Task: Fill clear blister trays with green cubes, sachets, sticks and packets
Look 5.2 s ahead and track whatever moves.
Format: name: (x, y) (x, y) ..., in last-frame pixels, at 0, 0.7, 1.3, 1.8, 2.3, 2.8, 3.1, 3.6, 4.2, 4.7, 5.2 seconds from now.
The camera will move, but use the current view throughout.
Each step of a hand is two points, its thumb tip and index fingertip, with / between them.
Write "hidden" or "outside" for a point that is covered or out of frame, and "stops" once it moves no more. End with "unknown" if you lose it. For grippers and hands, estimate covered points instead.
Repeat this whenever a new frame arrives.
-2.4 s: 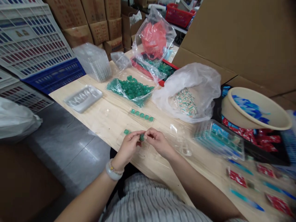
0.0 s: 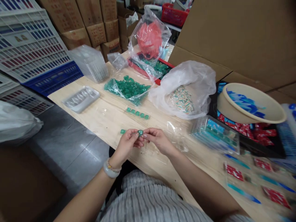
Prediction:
green cube: (141, 133) (144, 136) (144, 136) (143, 138) (141, 135) (141, 133) (134, 136) (138, 137) stops
handful of green cubes: hidden hidden hidden hidden hidden hidden hidden hidden hidden (139, 111) (138, 137)
left hand: (141, 133)/(139, 133) (142, 137)/(144, 138) (140, 136)/(142, 135) (141, 139)/(144, 139) (141, 135)/(143, 133) (135, 137)/(137, 137) (131, 141)/(135, 133) (123, 89)/(123, 84) (139, 68)/(139, 70) (141, 103)/(143, 102) (147, 129)/(147, 128)
right hand: (143, 135)/(143, 136) (146, 138)/(148, 139) (146, 138)/(147, 139) (146, 142)/(146, 143) (145, 135)/(145, 136) (143, 137)/(141, 134) (138, 139)/(139, 138) (148, 98)/(148, 94) (141, 77)/(141, 73) (143, 105)/(141, 102) (150, 129)/(146, 123)

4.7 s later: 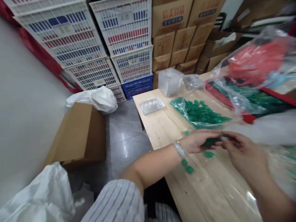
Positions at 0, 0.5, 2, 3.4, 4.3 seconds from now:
green cube: hidden (218, 168) (222, 175) (210, 184) hidden
handful of green cubes: (211, 142) (199, 169) (206, 167) (191, 184) (195, 186)
left hand: (218, 134)/(222, 135) (218, 170)/(218, 169) (224, 176)/(220, 174) (209, 182)/(206, 182) (215, 189)/(212, 192)
right hand: (218, 138)/(216, 133) (222, 173)/(217, 161) (225, 176)/(228, 178) (208, 187)/(203, 175) (227, 197)/(228, 200)

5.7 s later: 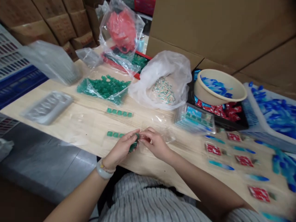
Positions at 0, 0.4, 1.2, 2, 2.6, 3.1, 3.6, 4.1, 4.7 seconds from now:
green cube: (138, 136) (156, 129) (158, 142) (149, 120) (147, 122) stops
green cube: hidden hidden hidden hidden hidden (143, 135) (148, 140) (149, 143) (143, 132)
handful of green cubes: (133, 146) (148, 140) (144, 140) (142, 139) (141, 140) (140, 139) (140, 144) (141, 150) (137, 146)
left hand: (139, 135)/(141, 130) (152, 131)/(156, 130) (152, 140)/(154, 137) (144, 137)/(147, 131) (144, 135)/(146, 132) (145, 137)/(146, 128) (146, 142)/(151, 138) (151, 144)/(151, 142) (138, 143)/(139, 135)
right hand: (142, 139)/(138, 137) (152, 134)/(151, 136) (155, 140)/(154, 142) (149, 125)/(149, 124) (146, 127)/(145, 126) (149, 132)/(147, 131) (153, 141)/(150, 143) (151, 146)/(148, 142) (145, 133)/(143, 132)

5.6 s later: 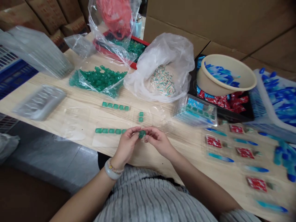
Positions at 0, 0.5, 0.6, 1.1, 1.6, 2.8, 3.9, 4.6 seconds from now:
green cube: (142, 134) (147, 127) (142, 125) stops
green cube: hidden hidden hidden (132, 133) (144, 134) (140, 130) stops
green cube: hidden hidden hidden hidden hidden hidden (106, 70) (140, 125)
left hand: (141, 133)/(141, 128) (136, 134)/(139, 130) (137, 137)/(141, 134) (136, 138)/(137, 126) (141, 136)/(143, 129) (106, 101)/(111, 97) (102, 69)/(103, 70) (139, 126)/(139, 129)
right hand: (145, 136)/(143, 131) (146, 130)/(146, 127) (144, 128)/(141, 124) (145, 131)/(140, 124) (144, 137)/(142, 135) (145, 124)/(142, 121) (109, 68)/(107, 67) (141, 128)/(138, 122)

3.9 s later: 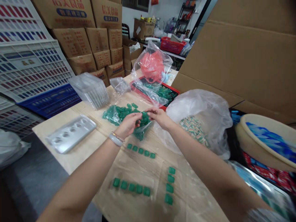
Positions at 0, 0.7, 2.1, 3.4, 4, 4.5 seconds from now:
green cube: (145, 115) outside outside (166, 211) outside (169, 210)
left hand: (142, 115)/(142, 115) outside outside outside/(165, 219) outside (164, 220)/(166, 200)
right hand: (147, 114)/(145, 112) outside/(188, 211) outside (168, 221)/(170, 217) outside (169, 217)/(169, 211)

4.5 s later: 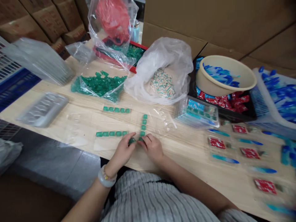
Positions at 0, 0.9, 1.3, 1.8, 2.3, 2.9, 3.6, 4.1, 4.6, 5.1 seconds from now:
green cube: (132, 141) (159, 130) (171, 137) (173, 141) (167, 142) (171, 141) stops
green cube: hidden hidden hidden hidden hidden hidden (136, 93) (162, 112) (172, 127) (176, 129)
handful of green cubes: hidden hidden hidden hidden hidden (103, 72) (132, 100) (156, 122) (163, 137) (165, 136)
left hand: (134, 142)/(136, 133) (165, 134)/(166, 130) (182, 136)/(180, 140) (171, 143)/(174, 137) (165, 148)/(170, 144) (106, 73)/(105, 71) (133, 85)/(136, 94) (162, 112)/(162, 111) (171, 125)/(168, 128) (173, 130)/(173, 126)
right hand: (140, 142)/(142, 140) (168, 147)/(164, 143) (182, 140)/(177, 135) (179, 142)/(175, 140) (173, 144)/(167, 142) (154, 110)/(151, 109) (137, 95)/(135, 93) (165, 114)/(164, 114) (175, 127)/(175, 131) (180, 129)/(180, 132)

